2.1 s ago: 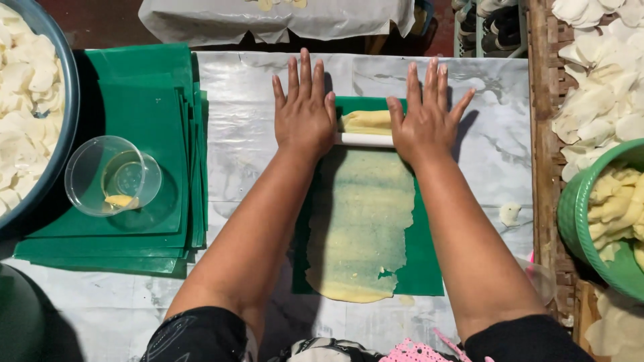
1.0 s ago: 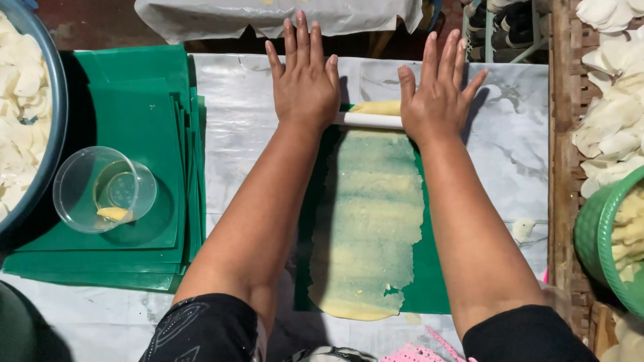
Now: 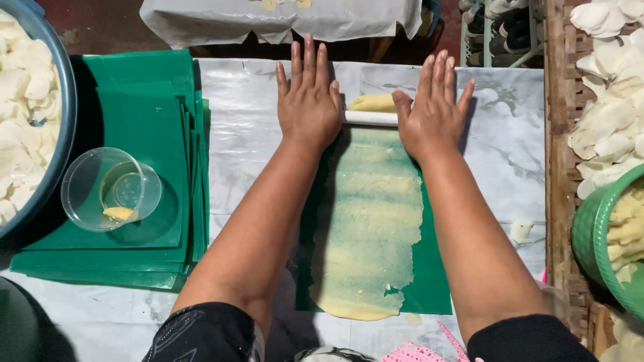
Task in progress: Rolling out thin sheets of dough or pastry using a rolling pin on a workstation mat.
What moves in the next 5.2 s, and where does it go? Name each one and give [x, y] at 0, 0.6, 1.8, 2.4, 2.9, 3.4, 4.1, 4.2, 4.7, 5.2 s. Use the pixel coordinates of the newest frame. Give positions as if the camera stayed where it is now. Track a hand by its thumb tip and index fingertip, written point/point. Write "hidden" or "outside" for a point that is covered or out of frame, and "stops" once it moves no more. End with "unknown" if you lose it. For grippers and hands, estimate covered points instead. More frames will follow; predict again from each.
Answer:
white rolling pin: [370, 119] [373, 116] [384, 120] [367, 115] [339, 171] [338, 171] [334, 163] [335, 152] [336, 135] [335, 120]
small lump of yellow dough: [375, 103] [375, 103] [327, 177] [319, 177] stops
left hand: [335, 83]/[321, 43] [336, 83]/[322, 49] [351, 85]/[327, 49] [336, 87]/[319, 56] [296, 141]/[283, 109] [299, 163]/[283, 128] [299, 142]/[286, 110] [297, 129]/[284, 97] [300, 112]/[286, 81] [302, 93]/[286, 63]
right hand: [396, 89]/[432, 56] [397, 99]/[414, 62] [331, 174]/[339, 178] [419, 126]/[407, 111] [361, 174]/[376, 141] [356, 185]/[379, 148] [364, 174]/[365, 151] [368, 164]/[365, 140] [356, 151]/[370, 114] [352, 125]/[372, 88]

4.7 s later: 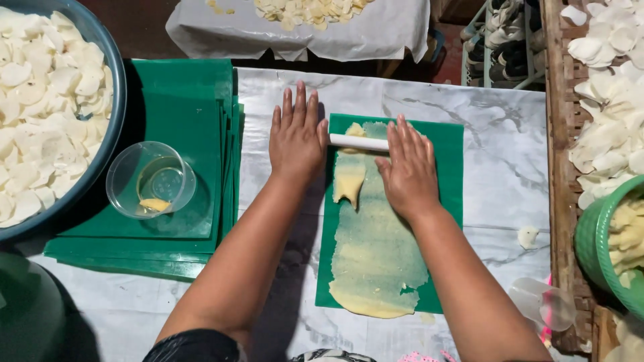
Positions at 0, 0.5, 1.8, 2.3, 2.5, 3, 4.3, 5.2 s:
white rolling pin: [357, 143] [356, 130] [354, 162] [355, 191] [353, 172] [345, 201] [345, 156] [344, 127]
left hand: [326, 121]/[314, 93] [328, 104]/[314, 77] [318, 126]/[303, 100] [318, 188]/[310, 156] [320, 148]/[309, 121] [311, 173]/[303, 143] [314, 93]/[297, 65] [318, 74]/[299, 45]
right hand: [376, 159]/[390, 125] [372, 135]/[392, 102] [385, 132]/[397, 112] [373, 207]/[384, 177] [367, 174]/[384, 138] [368, 217]/[366, 189] [370, 108]/[385, 84] [363, 78]/[388, 46]

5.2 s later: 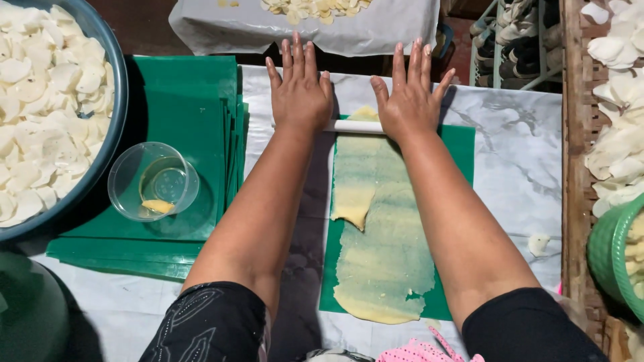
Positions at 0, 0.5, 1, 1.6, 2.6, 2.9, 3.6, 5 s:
white rolling pin: [352, 127] [353, 174] [346, 188] [347, 211] [349, 145] [343, 124] [350, 191] [352, 211]
left hand: [326, 72]/[307, 41] [327, 174]/[315, 145] [318, 164]/[305, 137] [318, 210]/[310, 177] [327, 109]/[320, 78] [327, 64]/[309, 36] [327, 192]/[320, 163] [326, 171]/[313, 136]
right hand: [373, 76]/[400, 43] [387, 184]/[384, 169] [364, 185]/[385, 153] [368, 229]/[387, 190] [362, 119]/[381, 88] [368, 71]/[391, 41] [385, 200]/[378, 184] [379, 198]/[395, 211]

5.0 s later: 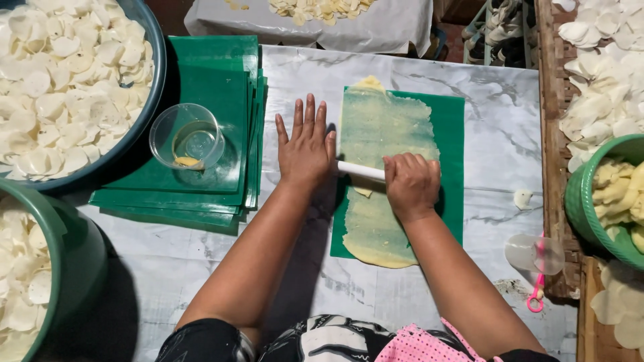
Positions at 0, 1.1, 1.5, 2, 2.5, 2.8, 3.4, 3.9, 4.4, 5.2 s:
white rolling pin: [357, 170] [349, 152] [351, 187] [350, 201] [351, 181] [350, 198] [357, 149] [347, 183] [361, 137] [355, 175]
left hand: [334, 133]/[323, 104] [327, 105]/[312, 80] [326, 178]/[319, 149] [322, 179]/[318, 151] [325, 142]/[315, 115] [325, 174]/[315, 147] [342, 90]/[327, 61] [322, 170]/[313, 143] [343, 123]/[329, 115] [334, 172]/[325, 144]
right hand: [381, 159]/[395, 172] [378, 114]/[398, 87] [380, 188]/[394, 160] [372, 197]/[387, 171] [378, 153]/[388, 127] [374, 212]/[375, 195] [381, 120]/[396, 98] [368, 183]/[381, 157] [393, 150]/[391, 133] [378, 191]/[395, 161]

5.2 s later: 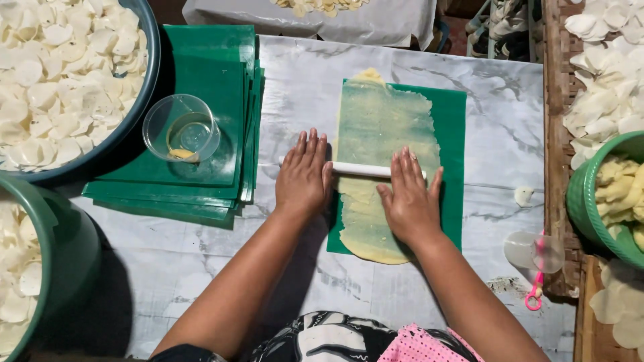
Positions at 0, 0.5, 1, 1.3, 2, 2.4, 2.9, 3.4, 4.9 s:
white rolling pin: [353, 169] [352, 181] [349, 189] [350, 187] [348, 223] [350, 192] [347, 216] [340, 251] [380, 258]
left hand: [332, 166]/[324, 137] [324, 156]/[315, 127] [323, 170]/[313, 142] [322, 171]/[314, 142] [324, 206]/[316, 175] [326, 155]/[313, 123] [320, 193]/[311, 161] [318, 237]/[312, 206] [362, 237]/[353, 207]
right hand: [377, 186]/[394, 155] [376, 167]/[389, 141] [373, 185]/[389, 156] [372, 190]/[387, 159] [367, 226]/[385, 195] [370, 172]/[384, 143] [373, 200]/[389, 174] [365, 254]/[382, 221] [410, 241]/[416, 214]

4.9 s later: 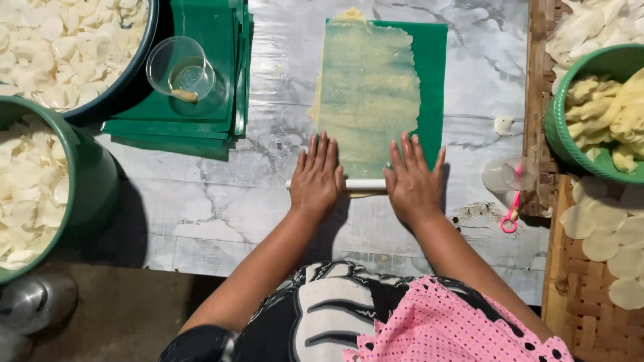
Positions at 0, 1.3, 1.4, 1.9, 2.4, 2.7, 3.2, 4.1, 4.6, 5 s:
white rolling pin: [356, 184] [355, 202] stops
handful of yellow dough strips: hidden hidden hidden hidden hidden hidden hidden outside outside [592, 88]
left hand: [341, 166]/[333, 141] [349, 208]/[343, 181] [348, 208]/[343, 183] [349, 207]/[343, 184] [349, 208]/[344, 184] [349, 207]/[344, 183] [348, 206]/[344, 183] [349, 206]/[344, 183] [347, 207]/[342, 184] [347, 205]/[339, 174]
right hand: [385, 169]/[391, 144] [574, 123]/[584, 102] [582, 113]/[588, 101] outside [572, 98]/[579, 91] outside outside outside outside [598, 91]/[622, 54]

